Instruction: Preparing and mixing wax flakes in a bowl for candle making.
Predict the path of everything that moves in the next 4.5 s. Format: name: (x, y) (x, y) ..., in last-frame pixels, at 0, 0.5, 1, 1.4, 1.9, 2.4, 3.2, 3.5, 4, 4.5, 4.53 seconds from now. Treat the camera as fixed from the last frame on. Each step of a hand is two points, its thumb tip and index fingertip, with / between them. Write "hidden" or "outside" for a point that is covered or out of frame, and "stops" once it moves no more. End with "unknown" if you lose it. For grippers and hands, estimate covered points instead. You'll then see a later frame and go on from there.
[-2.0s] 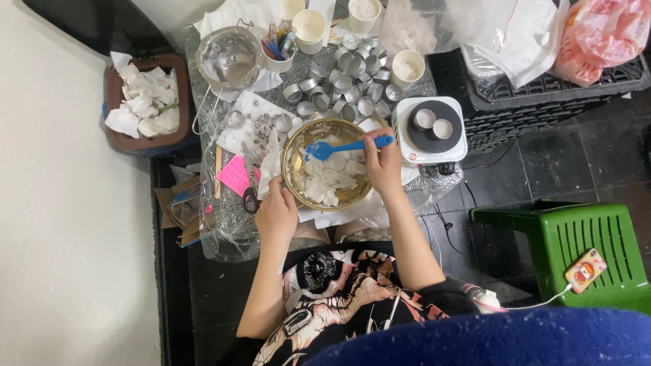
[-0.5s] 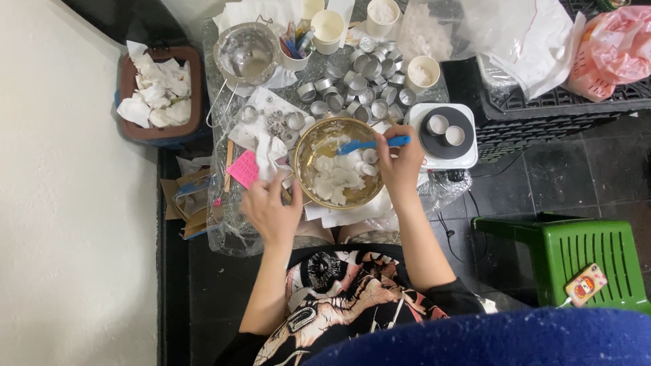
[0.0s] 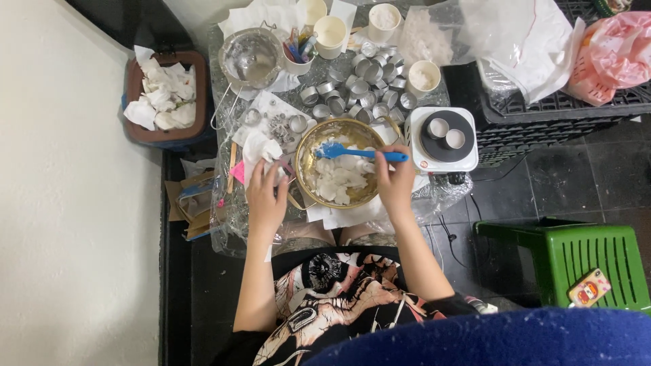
blue spatula: (359, 153) (356, 161) (353, 161) (355, 160) (351, 167) (351, 176) (357, 172) (362, 190) stops
crumpled white tissue: (260, 150) (259, 138) (293, 85) (296, 95) stops
zip bag of wax flakes: (439, 36) (439, 36) (439, 36) (439, 36) (439, 36) (439, 36) (439, 36) (439, 36) (439, 36) (478, 31) (477, 32)
left hand: (289, 179)/(279, 162) (265, 149)/(265, 141) (301, 95)/(299, 88) (301, 131)/(292, 109) (313, 210)/(296, 183) (310, 201)/(301, 183) (310, 203)/(301, 201) (303, 191)/(299, 169) (394, 127)/(393, 101) (431, 80)/(423, 64) (429, 78)/(422, 63)
right hand: (378, 155)/(385, 153) (384, 175)/(386, 165) (379, 185)/(386, 163) (380, 183)/(384, 164) (377, 194)/(381, 173) (368, 206)/(370, 188) (378, 198)/(380, 183) (462, 141)/(473, 126) (518, 35)/(528, 33) (515, 23)/(515, 22) (516, 19)/(515, 19)

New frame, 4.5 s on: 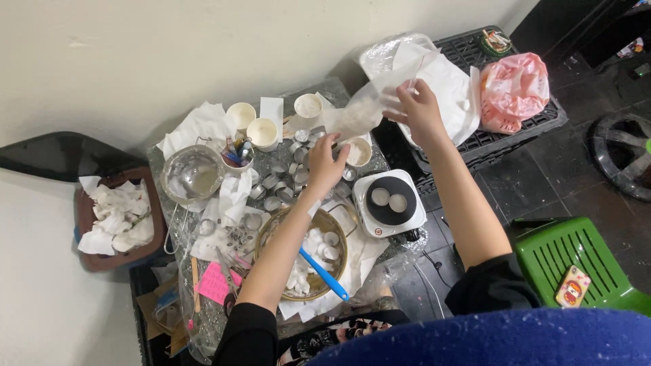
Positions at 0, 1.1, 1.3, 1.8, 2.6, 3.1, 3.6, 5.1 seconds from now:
zip bag of wax flakes: (374, 99) (243, 220) (247, 221) (246, 223) (246, 209) (259, 213) (265, 224) (298, 238)
white paper cup: (357, 153) (357, 153) (357, 153) (357, 153) (353, 149) (353, 165) (319, 210) (312, 269)
left hand: (347, 146)/(337, 134) (217, 246)/(202, 233) (220, 251)/(203, 236) (240, 253)/(227, 232) (217, 268)/(225, 247) (233, 262)/(224, 240) (244, 267)/(233, 246) (254, 274)/(264, 252)
right hand: (399, 86)/(399, 86) (304, 224)/(320, 216) (311, 241)/(322, 225) (320, 255)/(328, 240) (360, 169)/(349, 133) (354, 194)/(346, 135) (339, 226)/(303, 185) (322, 292)/(326, 270)

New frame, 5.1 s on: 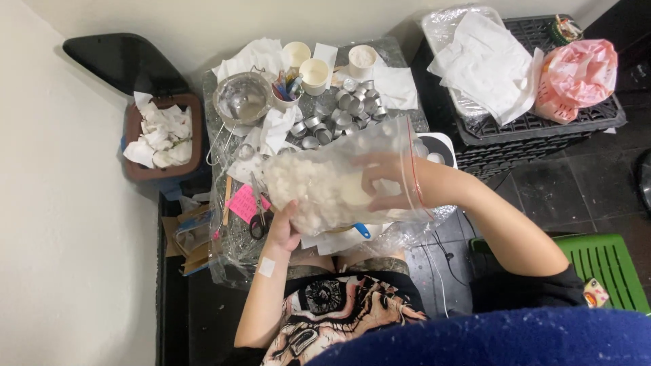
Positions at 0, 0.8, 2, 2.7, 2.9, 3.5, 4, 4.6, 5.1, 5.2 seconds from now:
zip bag of wax flakes: (341, 181) (333, 176) (340, 185) (340, 180) (340, 181) (340, 181) (333, 176) (311, 164) (319, 169) (321, 167)
white paper cup: (366, 189) (361, 176) (377, 193) (378, 176) (384, 178) (376, 173) (401, 152) (430, 95) (402, 100) (404, 99)
left hand: (295, 203)/(304, 190) (286, 202)/(300, 191) (288, 205)/(305, 193) (290, 204)/(307, 194) (290, 204)/(307, 195) (287, 204)/(307, 195) (281, 204)/(301, 192) (262, 204)/(279, 186) (272, 207)/(285, 192) (275, 207)/(289, 193)
right hand: (372, 210)/(380, 191) (373, 189)/(381, 176) (381, 222)/(363, 168) (378, 193)/(380, 149) (386, 171)/(388, 153) (383, 201)/(379, 150) (398, 185)/(412, 134) (425, 108)/(449, 76) (398, 122)/(406, 105) (400, 122)/(410, 100)

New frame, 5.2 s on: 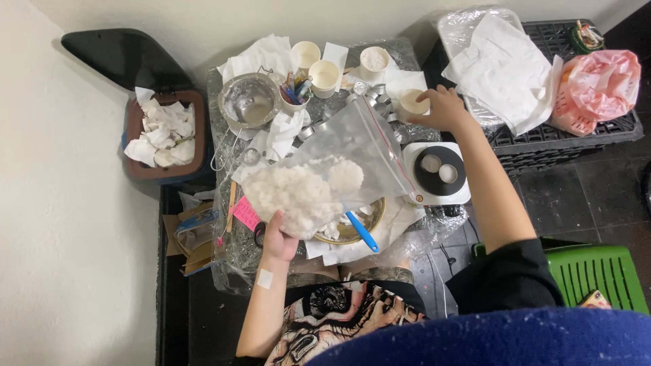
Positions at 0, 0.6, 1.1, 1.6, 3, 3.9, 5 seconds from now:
zip bag of wax flakes: (325, 173) (335, 169) (339, 171) (338, 170) (343, 177) (338, 173) (304, 155)
left hand: (279, 214)/(292, 199) (314, 224)/(306, 198) (308, 224)/(303, 198) (314, 225)/(305, 198) (332, 215)/(312, 190) (257, 227)/(277, 188) (241, 194)/(257, 176)
right hand: (408, 127)/(418, 105) (360, 177)/(360, 162) (362, 187)/(370, 159) (355, 195)/(367, 166) (344, 224)/(345, 200) (378, 202)/(400, 164) (388, 83)/(402, 54)

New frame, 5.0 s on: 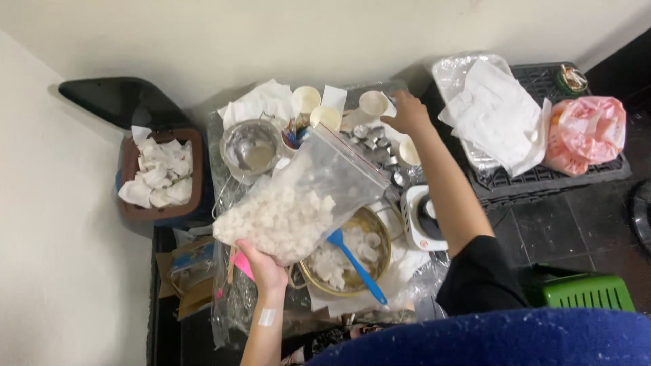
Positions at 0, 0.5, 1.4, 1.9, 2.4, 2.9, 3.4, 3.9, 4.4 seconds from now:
zip bag of wax flakes: (300, 198) (303, 192) (326, 231) (333, 233) (342, 240) stops
white paper cup: (371, 107) (375, 99) (393, 251) (392, 262) (394, 285) (393, 267) (392, 272) (396, 280) (396, 282)
left hand: (236, 243)/(252, 219) (239, 229)/(254, 207) (256, 260)/(274, 235) (261, 260)/(285, 236) (272, 257)/(297, 235) stops
right hand: (381, 121)/(393, 94) (366, 119)/(388, 81) (399, 245)/(383, 204) (387, 264)/(386, 206) (401, 296)/(378, 246) (387, 265)/(384, 224) (398, 286)/(388, 221) (396, 284)/(383, 232) (388, 292)/(387, 242)

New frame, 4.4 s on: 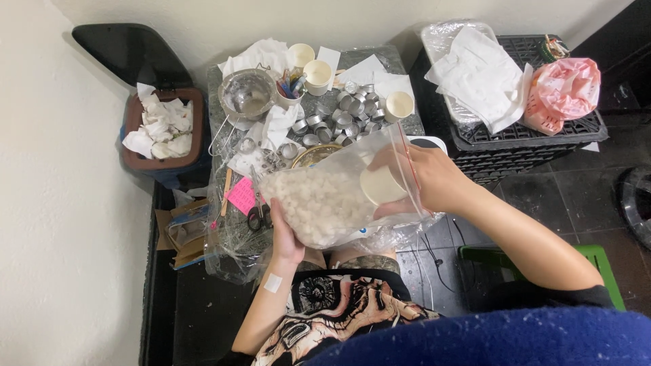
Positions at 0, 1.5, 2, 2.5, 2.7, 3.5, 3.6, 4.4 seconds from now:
zip bag of wax flakes: (340, 190) (341, 192) (341, 191) (343, 193) (345, 192) (331, 189) (326, 186) (301, 158)
white paper cup: (384, 184) (373, 179) (375, 180) (379, 191) (378, 189) (400, 167) (406, 166) (406, 97)
left hand: (273, 201)/(299, 187) (272, 201)/(300, 187) (271, 200)/(300, 186) (273, 202)/(300, 189) (273, 202)/(299, 189) (268, 197)/(299, 180) (265, 197)/(297, 179) (233, 176)/(258, 155)
right hand: (378, 217)/(378, 169) (383, 205)/(386, 171) (388, 190)/(371, 153) (371, 190)/(381, 179) (368, 197)/(371, 174) (394, 198)/(405, 149) (397, 197)/(412, 147) (400, 117)/(415, 111)

